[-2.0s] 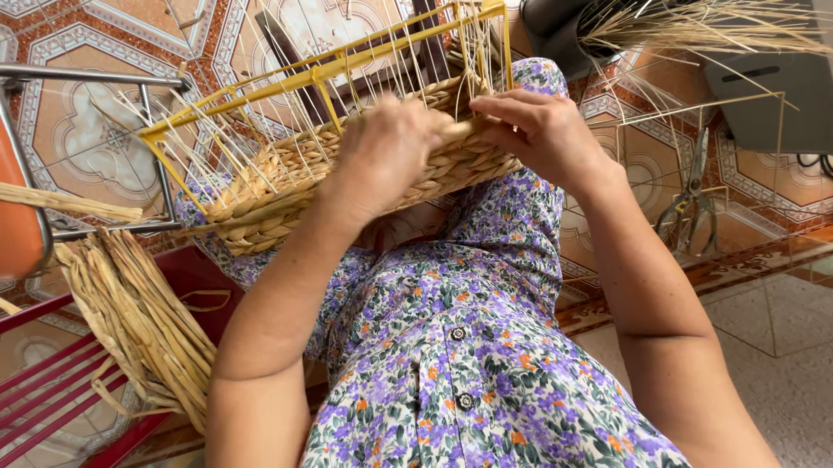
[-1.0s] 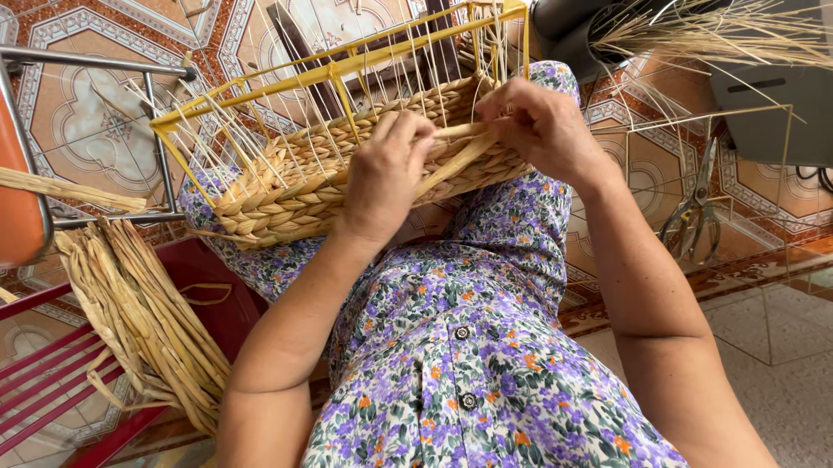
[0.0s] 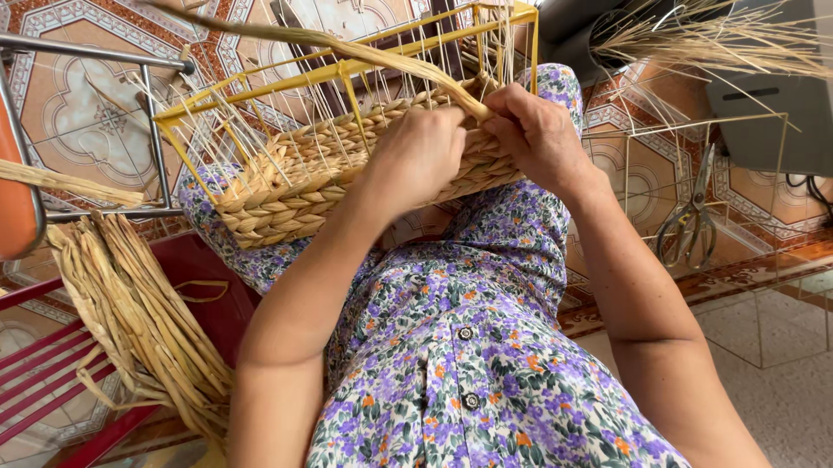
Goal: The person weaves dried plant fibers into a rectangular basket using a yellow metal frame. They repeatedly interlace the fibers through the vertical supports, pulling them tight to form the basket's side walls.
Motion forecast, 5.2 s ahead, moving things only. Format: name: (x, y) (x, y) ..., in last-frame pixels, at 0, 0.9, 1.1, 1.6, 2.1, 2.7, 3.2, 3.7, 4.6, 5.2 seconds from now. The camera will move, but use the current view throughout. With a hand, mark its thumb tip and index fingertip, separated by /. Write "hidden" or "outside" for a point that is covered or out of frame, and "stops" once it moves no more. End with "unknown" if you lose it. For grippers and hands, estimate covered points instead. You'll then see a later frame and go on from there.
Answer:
woven basket with yellow metal frame: (358, 133) (358, 135) (357, 133) (354, 134) (354, 134) (357, 137) (405, 128) (423, 114) (401, 119) (342, 153)
dried fiber strand with thin brown tip: (351, 49) (282, 165) (255, 176) (251, 167) (247, 168) (276, 178) (462, 86) hidden hidden hidden
short dried fiber strand: hidden (452, 177) (449, 176) (444, 139) (466, 81) (438, 164) (411, 200) (412, 186) (412, 186) (440, 166)
thick dried fiber strand: hidden hidden hidden hidden hidden hidden hidden (152, 332) (82, 226) (208, 242)
left hand: (478, 124)/(474, 126) (414, 171)/(398, 146) (396, 180)/(383, 172) (433, 151)/(424, 136) (468, 116)/(463, 118) (415, 164)/(401, 157) (299, 302)/(289, 278) (126, 284)/(123, 282) (93, 273)/(104, 262) (374, 222)/(374, 195)
right hand: (466, 98)/(471, 89) (455, 108)/(463, 101) (446, 98)/(458, 92) (430, 117)/(426, 101) (434, 102)/(430, 91) (437, 111)/(442, 106) (541, 93)/(533, 89) (573, 96)/(562, 98) (535, 114)/(528, 115) (412, 202)/(415, 198)

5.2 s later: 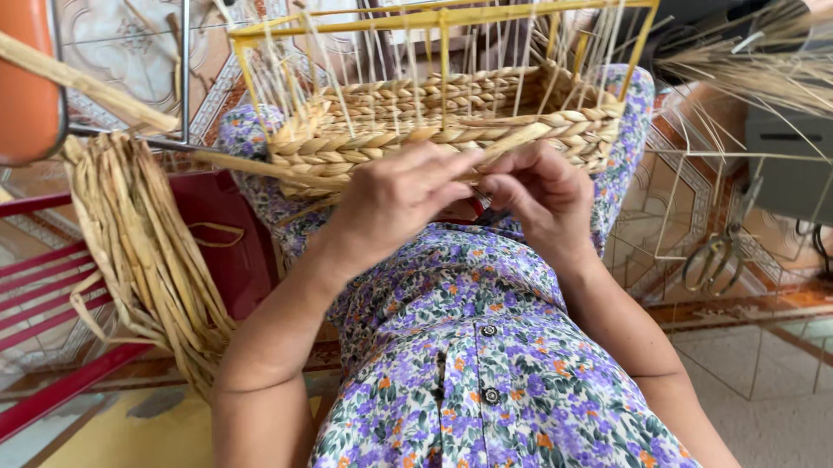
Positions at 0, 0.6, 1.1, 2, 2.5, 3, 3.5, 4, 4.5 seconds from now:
dried fiber strand with thin brown tip: hidden hidden hidden (474, 103) (537, 50) (319, 101) (315, 106) (300, 100) (305, 108)
short dried fiber strand: (508, 143) (333, 197) (325, 200) hidden hidden hidden hidden hidden hidden
thick dried fiber strand: (286, 172) (322, 167) (332, 157) (292, 176) (312, 172) (309, 188) (488, 116) (243, 201) (460, 24)
left hand: (466, 182)/(475, 153) (529, 127)/(525, 118) (529, 130)/(520, 121) (478, 109)/(469, 93) (510, 71)/(511, 93) (460, 132)/(450, 116) (472, 140)/(482, 119) (439, 154)/(433, 138) (478, 91)/(485, 88)
right hand: (502, 170)/(505, 166) (551, 102)/(562, 100) (551, 141)/(559, 134) (497, 98)/(499, 81) (510, 80)/(513, 72) (499, 78)/(503, 72) (493, 83)/(504, 73) (467, 117)/(462, 90) (477, 85)/(484, 75)

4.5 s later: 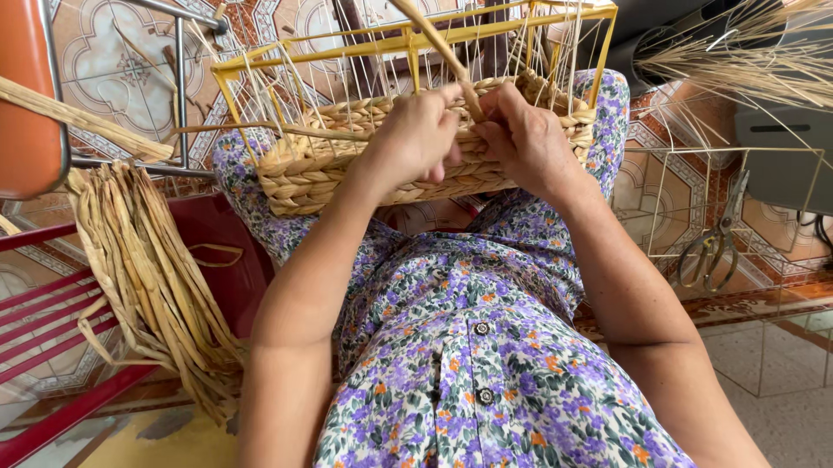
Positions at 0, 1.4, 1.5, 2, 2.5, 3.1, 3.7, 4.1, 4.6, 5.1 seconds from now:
dried fiber strand with thin brown tip: (293, 130) (311, 154) (308, 155) (373, 196) (382, 200) (343, 179) (371, 52) (419, 136) (281, 133) (248, 132)
thick dried fiber strand: (436, 42) (415, 43) (414, 41) (289, 112) (243, 174) (244, 183) (245, 193) (245, 194) (259, 190) (353, 70)
left hand: (460, 104)/(467, 100) (447, 169)/(428, 108) (445, 158)/(427, 88) (398, 209)/(391, 192) (397, 223)/(362, 139) (247, 221)/(247, 204) (439, 103)/(442, 104) (402, 145)/(399, 119) (392, 157)/(402, 137) (413, 181)/(395, 157)
right hand: (456, 99)/(462, 88) (449, 119)/(446, 113) (451, 124)/(449, 119) (450, 108)/(452, 104) (458, 108)/(459, 101) (439, 159)/(431, 135) (424, 107)/(428, 102) (419, 116)/(416, 113) (411, 89)/(406, 90) (405, 102)/(410, 82)

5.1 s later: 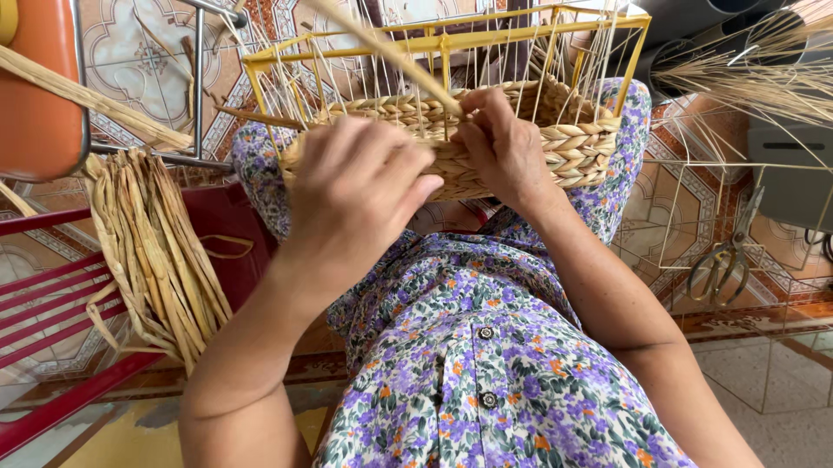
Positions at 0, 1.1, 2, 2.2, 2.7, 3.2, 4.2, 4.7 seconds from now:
woven basket with yellow metal frame: (446, 108) (436, 117) (443, 114) (442, 110) (470, 112) (477, 108) (484, 97) (485, 97)
dried fiber strand with thin brown tip: (267, 118) (418, 241) (424, 218) (424, 218) (424, 218) (424, 218) (493, 69) (422, 145)
thick dried fiber strand: (388, 52) (471, 38) (414, 123) (305, 115) (303, 169) (335, 173) (288, 197) (420, 181)
left hand: (440, 170)/(423, 144) (433, 96)/(432, 65) (387, 178)/(382, 159) (310, 179)/(305, 163) (341, 207)/(320, 171) (437, 223)/(412, 167) (459, 112)/(461, 99) (400, 154)/(396, 143)
right hand: (435, 90)/(442, 69) (408, 100)/(412, 68) (539, 92)/(527, 87) (621, 93)/(618, 82) (632, 93)/(635, 68) (646, 89)/(657, 69) (459, 104)/(461, 93) (442, 115)/(438, 105)

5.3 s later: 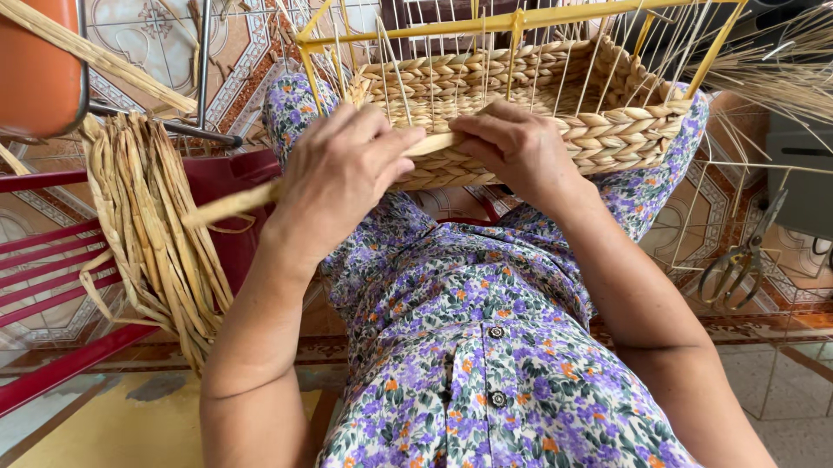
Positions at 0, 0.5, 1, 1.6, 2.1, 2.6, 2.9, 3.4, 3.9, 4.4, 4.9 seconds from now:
dried fiber strand with thin brown tip: hidden hidden (434, 167) (432, 137) (385, 66) (322, 148) (302, 171) (330, 173) (360, 175) (392, 177) (406, 135)
thick dried fiber strand: (267, 195) (364, 126) (304, 130) (277, 172) (288, 166) (304, 233) (294, 236) (251, 151) (429, 54) (272, 172) (277, 185)
left hand: (413, 170)/(415, 139) (467, 103)/(473, 89) (418, 148)/(405, 125) (401, 158)/(410, 136) (440, 122)/(446, 110) (424, 155)/(424, 141) (404, 169)/(395, 138) (391, 154)/(379, 133) (430, 116)/(426, 109) (393, 160)/(380, 137) (384, 156)/(394, 135)
right hand: (439, 120)/(435, 98) (467, 96)/(467, 83) (447, 107)/(444, 100) (443, 110)/(443, 95) (434, 98)/(439, 88) (421, 114)/(418, 110) (425, 94)/(431, 87) (393, 124)/(390, 104) (421, 94)/(417, 82) (395, 111)/(396, 99) (396, 88)/(401, 80)

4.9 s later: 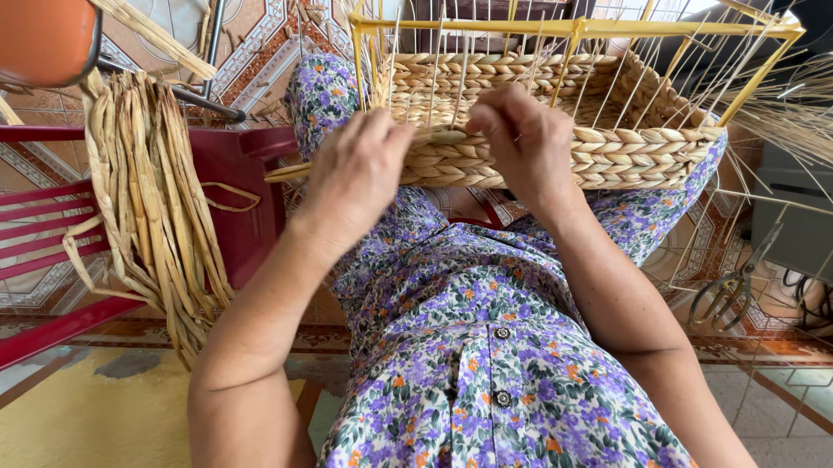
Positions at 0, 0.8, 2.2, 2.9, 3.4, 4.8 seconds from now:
woven basket with yellow metal frame: (549, 96) (544, 104) (520, 93) (524, 84) (518, 82) (540, 82)
dried fiber strand with thin brown tip: (436, 131) (435, 94) (352, 113) (352, 113) (352, 113) (322, 106)
thick dried fiber strand: (293, 172) (297, 121) (361, 158) (361, 158) (361, 158) hidden
long dried fiber strand: hidden hidden hidden (154, 203) (302, 176) (225, 140)
left hand: (402, 151)/(414, 130) (436, 102)/(433, 105) (130, 130)/(130, 124) (152, 158)/(153, 153) (268, 193)/(270, 174) (432, 123)/(416, 116)
right hand: (436, 84)/(442, 75) (420, 87)/(423, 79) (512, 108)/(503, 90) (527, 131)/(517, 125) (445, 172)/(451, 130) (440, 144)/(443, 137)

